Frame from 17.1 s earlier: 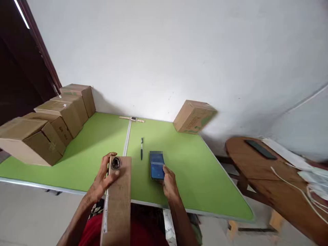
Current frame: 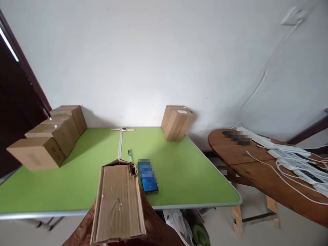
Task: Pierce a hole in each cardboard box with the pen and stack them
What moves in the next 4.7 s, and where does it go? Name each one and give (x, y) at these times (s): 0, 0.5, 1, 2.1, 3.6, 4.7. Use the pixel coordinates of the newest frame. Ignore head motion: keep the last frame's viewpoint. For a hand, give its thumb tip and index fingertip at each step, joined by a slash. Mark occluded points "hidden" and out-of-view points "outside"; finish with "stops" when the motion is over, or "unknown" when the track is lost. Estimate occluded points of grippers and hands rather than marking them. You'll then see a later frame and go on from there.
worn taped cardboard box with torn corner: (119, 202) (188, 165) (189, 139) (182, 136) stops
small cardboard box with printed text: (37, 154) (37, 154) (37, 154) (37, 154) (121, 156) (113, 160)
right hand: (125, 233)/(132, 185) (219, 173)/(187, 168) (203, 138)/(186, 146) (120, 157)/(119, 166) (124, 191)/(127, 175) (137, 169)/(131, 163)

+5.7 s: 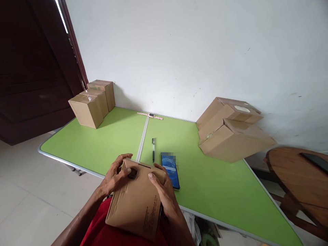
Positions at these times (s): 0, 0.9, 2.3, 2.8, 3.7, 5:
small cardboard box with printed text: (137, 198) (133, 197) (137, 196) (139, 199) (137, 196) (151, 199)
black and clear pen: (153, 150) (153, 150) (159, 182) (168, 170) (152, 142) (152, 142)
smartphone with blue lock screen: (170, 170) (170, 170) (170, 170) (170, 170) (167, 166) (144, 198)
left hand: (131, 167)/(132, 157) (125, 173)/(126, 163) (134, 193)/(133, 164) (133, 193)/(132, 164) (129, 184)/(129, 163) (141, 193)/(141, 164)
right hand: (151, 172)/(154, 164) (141, 163)/(144, 157) (139, 176)/(137, 176) (151, 169)/(152, 175) (161, 162)/(172, 163) (161, 192)/(133, 193)

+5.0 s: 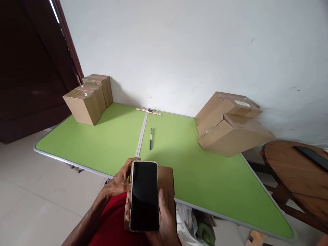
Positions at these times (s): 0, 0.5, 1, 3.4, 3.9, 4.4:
small cardboard box with printed text: (151, 197) (151, 197) (145, 193) (242, 155) (246, 128) hidden
smartphone with blue lock screen: (145, 195) (146, 195) (178, 151) (167, 148) stops
left hand: (141, 190)/(141, 161) (140, 188)/(140, 162) (133, 179)/(131, 160) (231, 160)/(220, 145) unknown
right hand: (162, 189)/(133, 190) (161, 188)/(135, 190) (188, 147)/(179, 150) (250, 167)/(250, 161) unknown

